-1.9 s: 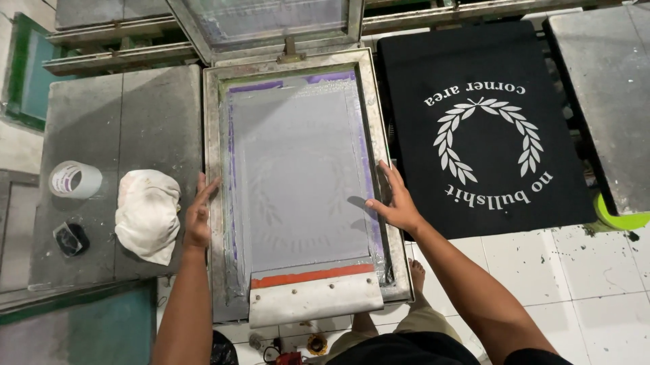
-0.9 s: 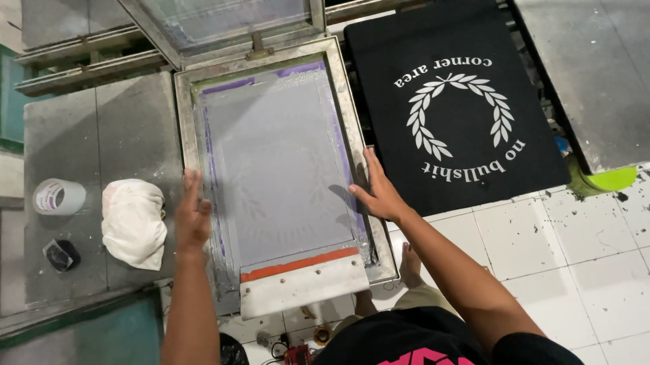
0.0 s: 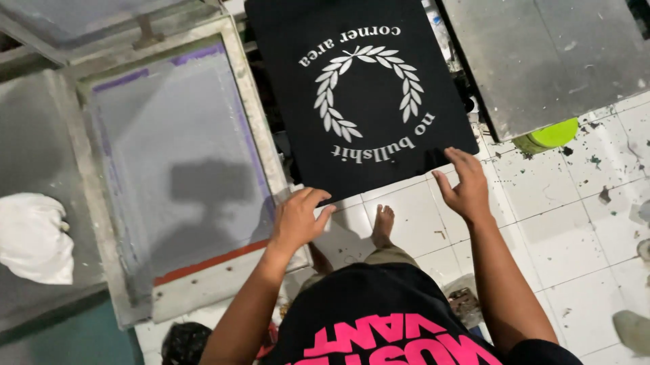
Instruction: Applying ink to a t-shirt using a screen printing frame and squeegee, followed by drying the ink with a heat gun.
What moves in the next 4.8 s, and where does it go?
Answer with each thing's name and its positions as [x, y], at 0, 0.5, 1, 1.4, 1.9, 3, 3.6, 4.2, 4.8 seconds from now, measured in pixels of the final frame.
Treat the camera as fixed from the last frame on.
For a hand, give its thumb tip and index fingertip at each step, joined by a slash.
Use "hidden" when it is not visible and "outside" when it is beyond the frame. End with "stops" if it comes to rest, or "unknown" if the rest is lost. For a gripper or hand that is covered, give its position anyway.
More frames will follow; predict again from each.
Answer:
left hand: [333, 210]/[329, 198] [370, 189]/[357, 172] [367, 177]/[349, 161] [336, 128]/[312, 106] [330, 112]/[306, 99] [332, 82]/[305, 72] [328, 77]/[306, 70] [334, 86]/[310, 73] [344, 182]/[313, 148]
right hand: [434, 172]/[445, 152] [462, 155]/[466, 133] [458, 155]/[458, 134] [456, 149]/[456, 132] [467, 44]/[469, 16] outside outside outside [439, 17]/outside

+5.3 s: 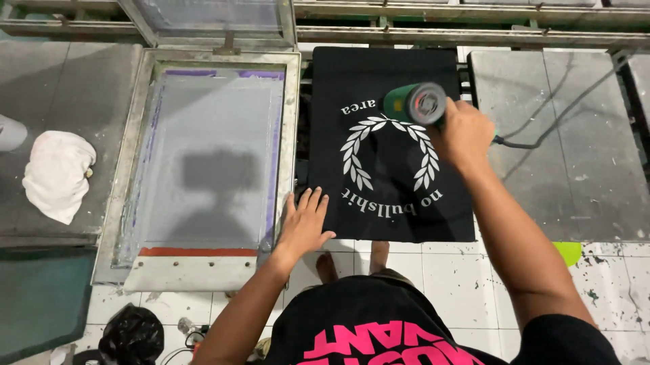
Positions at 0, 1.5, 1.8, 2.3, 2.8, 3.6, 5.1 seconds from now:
green heat gun: [416, 104] [415, 134] [418, 135] [406, 128] [374, 119] [408, 160] [502, 200]
left hand: [336, 235]/[326, 197] [342, 203]/[327, 166] [339, 203]/[326, 167] [331, 209]/[322, 174] [332, 208]/[323, 175] [330, 215]/[321, 180] [328, 220]/[326, 181]
right hand: [430, 128]/[445, 116] [436, 146]/[441, 132] [439, 151]/[444, 140] [428, 145]/[433, 134] [399, 134]/[397, 116] [435, 171]/[430, 153] [538, 210]/[525, 201]

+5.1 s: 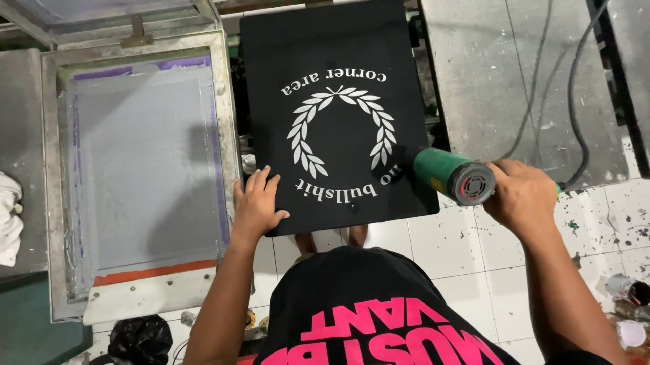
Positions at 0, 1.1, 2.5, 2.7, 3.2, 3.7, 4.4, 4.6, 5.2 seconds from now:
green heat gun: [455, 176] [432, 162] [390, 84] [369, 77] [327, 73] [336, 86] [388, 105] [394, 102] [405, 93]
left hand: [287, 216]/[276, 176] [288, 223]/[277, 184] [285, 221]/[274, 186] [284, 222]/[272, 188] [275, 229]/[268, 198] [275, 230]/[267, 197] [280, 221]/[270, 197] [282, 219]/[271, 196] [285, 204]/[272, 170]
right hand: [494, 181]/[481, 173] [468, 166]/[456, 155] [407, 102]/[420, 93] [388, 101]/[399, 86] [353, 95]/[355, 76] [359, 109]/[368, 92] [415, 121]/[422, 120] [416, 133]/[431, 121] [431, 108]/[446, 92]

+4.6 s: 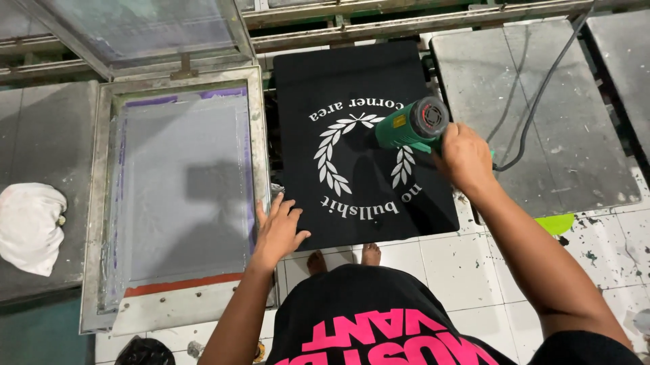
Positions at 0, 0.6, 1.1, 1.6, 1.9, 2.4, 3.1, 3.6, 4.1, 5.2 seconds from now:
green heat gun: [415, 125] [426, 116] [426, 111] [435, 112] [434, 120] [400, 143] [365, 142] [366, 144] [389, 121] [395, 118]
left hand: [309, 233]/[299, 212] [312, 219]/[301, 187] stops
right hand: [436, 152]/[451, 141] [451, 128]/[464, 114] [462, 116]/[464, 107] [475, 119]/[479, 118] [456, 148]/[472, 129] [431, 165]/[442, 137] [390, 163]/[402, 144] [394, 161]/[404, 144] [414, 148]/[428, 129] [413, 141]/[428, 129]

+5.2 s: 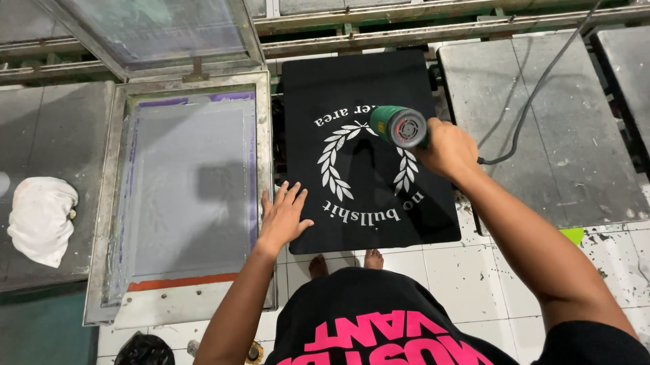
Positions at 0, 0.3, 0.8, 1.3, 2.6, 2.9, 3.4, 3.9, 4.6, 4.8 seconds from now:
green heat gun: [398, 126] [406, 114] [395, 105] [382, 114] [347, 118] [355, 110] [348, 111] [371, 102] [407, 97] [415, 97]
left hand: [313, 222]/[305, 192] [307, 223]/[299, 195] [313, 234]/[301, 206] [316, 236]/[303, 207] [296, 255]/[291, 227] [294, 252]/[289, 224] [294, 249]/[290, 221] [299, 245]/[293, 218] [307, 241]/[299, 215] [309, 241]/[300, 215]
right hand: [415, 149]/[430, 138] [412, 143]/[434, 128] [404, 134]/[426, 119] [391, 142]/[411, 125] [360, 149]/[380, 130] [367, 140]/[389, 126] [359, 140]/[379, 123] [382, 132]/[404, 117] [415, 127]/[437, 116] [425, 128]/[445, 116]

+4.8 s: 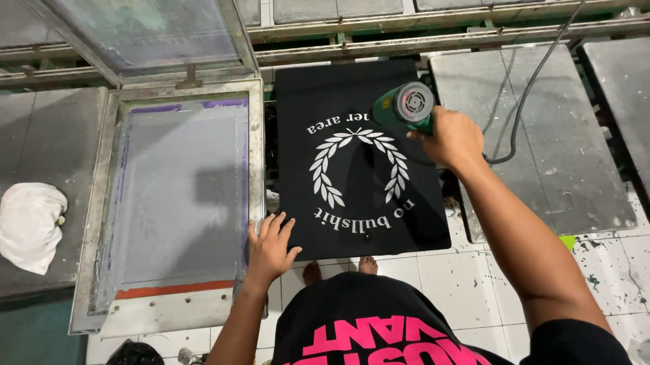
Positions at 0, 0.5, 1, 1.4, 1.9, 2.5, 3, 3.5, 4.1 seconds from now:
green heat gun: [405, 106] [426, 107] [459, 111] [462, 113] [440, 107] [376, 124] [340, 146] [328, 192] [354, 226]
left hand: [300, 248]/[292, 222] [303, 245]/[295, 221] [304, 244]/[295, 219] [301, 245]/[295, 219] [300, 247]/[293, 221] [303, 246]/[294, 219] [296, 248]/[289, 220] [291, 254]/[286, 225] [300, 265]/[293, 232]
right hand: [414, 137]/[435, 125] [433, 138]/[454, 126] [462, 142]/[489, 136] [461, 142]/[493, 136] [446, 141]/[473, 131] [404, 141]/[406, 120] [371, 155]/[367, 139] [362, 198]/[353, 183] [387, 230]/[378, 214]

